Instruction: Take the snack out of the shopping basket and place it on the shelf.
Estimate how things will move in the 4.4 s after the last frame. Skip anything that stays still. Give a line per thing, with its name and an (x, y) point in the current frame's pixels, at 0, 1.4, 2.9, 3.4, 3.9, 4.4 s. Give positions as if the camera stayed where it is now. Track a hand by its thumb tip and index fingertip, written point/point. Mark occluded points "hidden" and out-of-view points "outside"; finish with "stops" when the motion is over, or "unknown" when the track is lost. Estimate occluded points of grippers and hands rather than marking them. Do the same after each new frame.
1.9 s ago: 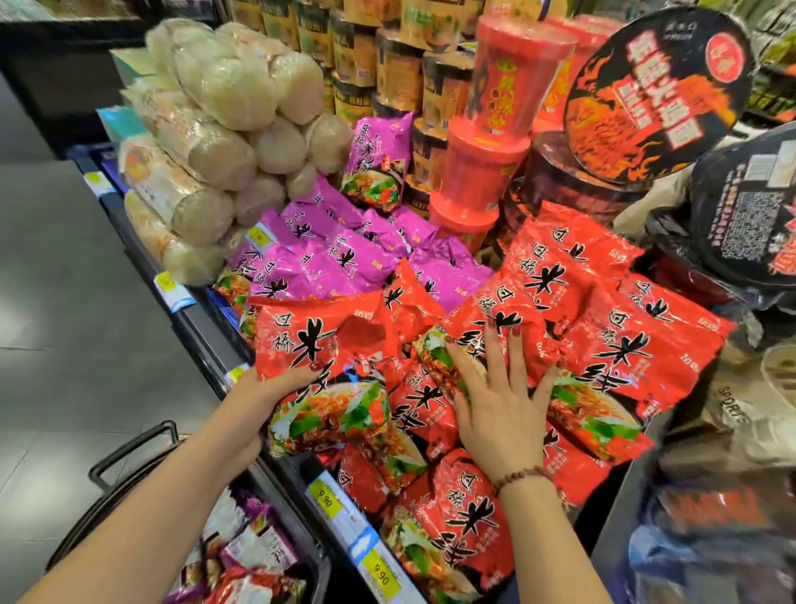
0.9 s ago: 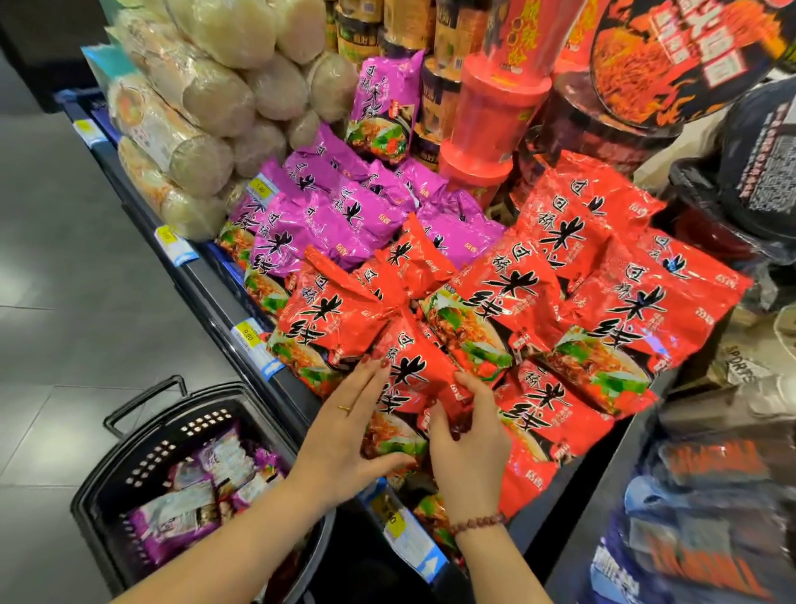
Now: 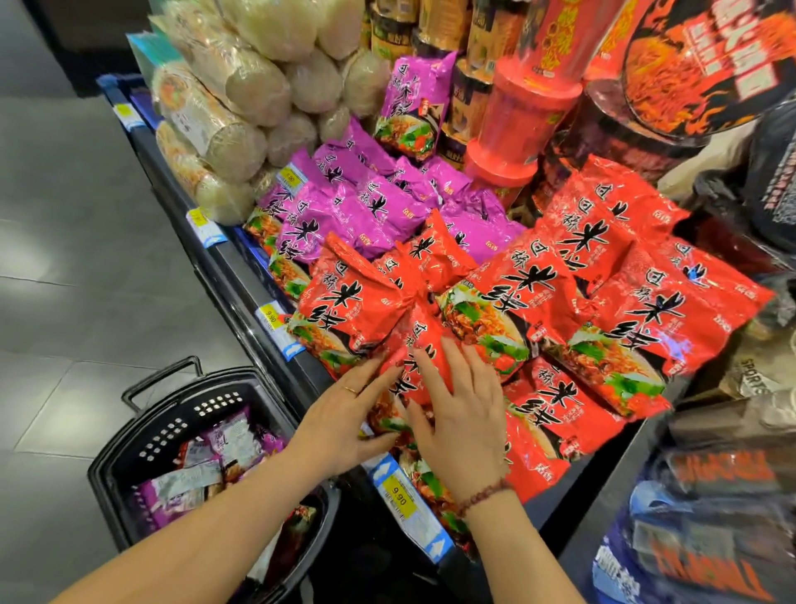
red rice noodle packet: (408, 380) hidden hidden hidden hidden (414, 365)
red rice noodle packet: hidden (250, 532) (58, 559) (64, 575) (18, 555) (6, 461)
purple rice noodle packet: (180, 492) (180, 492) (175, 493) (184, 486) (168, 436) (138, 379)
left hand: (399, 433)/(399, 363) (182, 568)/(169, 543) (60, 559)/(65, 545) (55, 578)/(66, 565) outside outside
right hand: (411, 398)/(424, 351) (252, 520)/(271, 489) (177, 509)/(182, 480) (201, 496)/(191, 467) (158, 447)/(186, 449) (130, 386)/(173, 374)

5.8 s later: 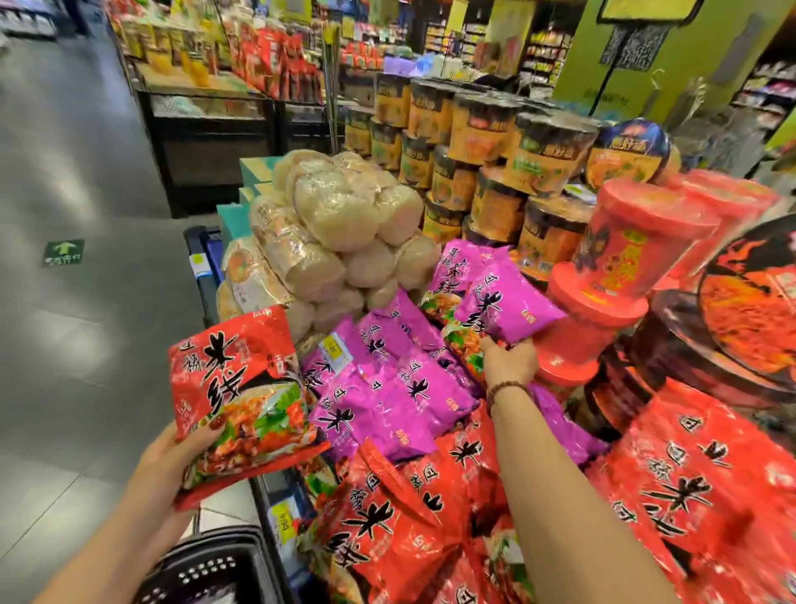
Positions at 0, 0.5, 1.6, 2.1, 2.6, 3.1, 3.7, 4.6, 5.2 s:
red rice noodle packet: (609, 536) (609, 536) (609, 536) (576, 531) (563, 518) (565, 519) (563, 538) stops
red rice noodle packet: (243, 401) (265, 416) outside outside outside outside outside stops
left hand: (227, 432)/(233, 410) (247, 452)/(255, 430) outside outside/(618, 558) outside/(586, 532) outside/(599, 563) outside/(357, 578) outside outside
right hand: (483, 337)/(499, 341) (483, 338)/(507, 357) outside outside outside outside outside outside outside

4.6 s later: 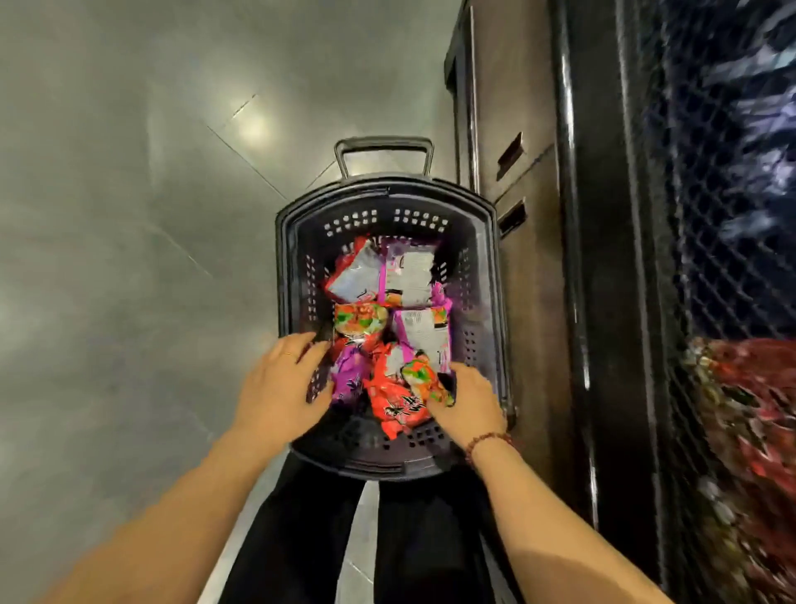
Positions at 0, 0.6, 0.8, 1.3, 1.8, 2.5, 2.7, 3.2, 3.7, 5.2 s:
red rice noodle packet: (404, 389) (398, 393) (396, 389) (308, 312) (249, 301) (255, 311) (260, 302) (234, 149) hidden hidden
red rice noodle packet: (359, 324) (359, 324) (359, 324) (359, 326) (359, 329) (375, 288) (385, 259) (591, 124) hidden hidden
left hand: (330, 386)/(321, 354) (330, 383)/(328, 357) (331, 382)/(328, 356) (332, 330)/(305, 300) (270, 319)/(257, 287) (267, 321)/(254, 300) (262, 309)/(270, 291) (251, 126)/(260, 231) unknown
right hand: (429, 393)/(447, 363) (399, 402)/(425, 378) (402, 393)/(410, 382) (328, 334)/(330, 316) (361, 329)/(385, 327) (398, 288)/(397, 294) (424, 266)/(423, 278) (573, 340)/(625, 231) unknown

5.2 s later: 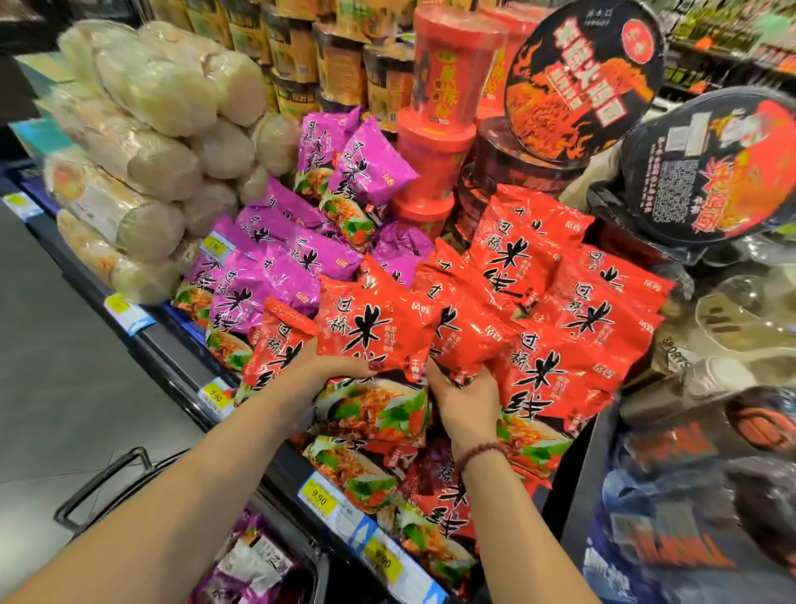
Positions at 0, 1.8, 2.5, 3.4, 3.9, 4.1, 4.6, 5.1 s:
red rice noodle packet: (373, 355) (506, 409) (507, 406) hidden hidden hidden hidden hidden
red rice noodle packet: (458, 326) (442, 319) (444, 322) (417, 350) stops
left hand: (379, 375)/(359, 336) (454, 376)/(473, 328) (435, 387)/(458, 340) outside/(87, 579) outside outside outside outside
right hand: (425, 356)/(443, 352) (562, 430)/(582, 387) (465, 417)/(506, 373) (177, 552)/(187, 508) outside/(226, 575) outside outside/(236, 597) outside

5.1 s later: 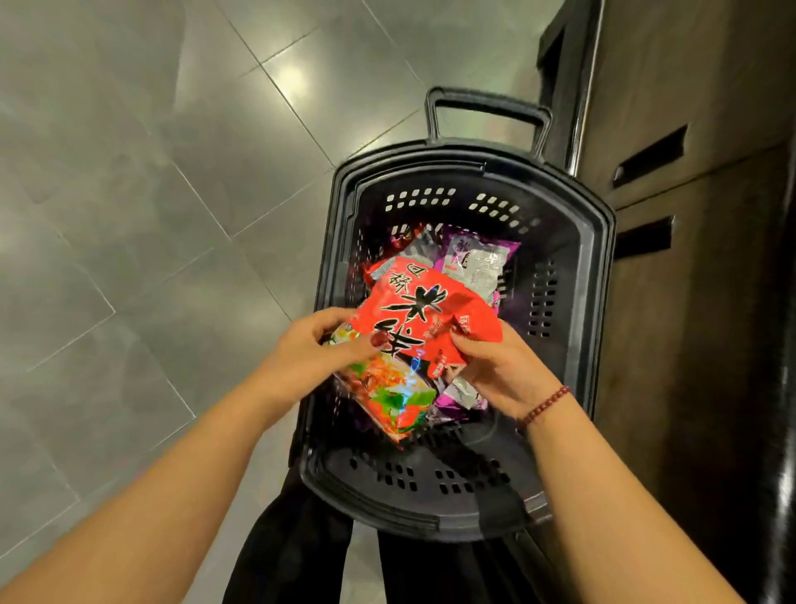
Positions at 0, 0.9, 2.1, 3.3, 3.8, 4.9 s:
red rice noodle packet: (408, 342) (290, 292) hidden hidden hidden hidden
red rice noodle packet: (408, 249) (409, 255) outside hidden hidden hidden
left hand: (384, 349)/(380, 323) (277, 304)/(285, 282) unknown
right hand: (448, 345)/(434, 313) (370, 238)/(387, 259) outside/(707, 558) unknown

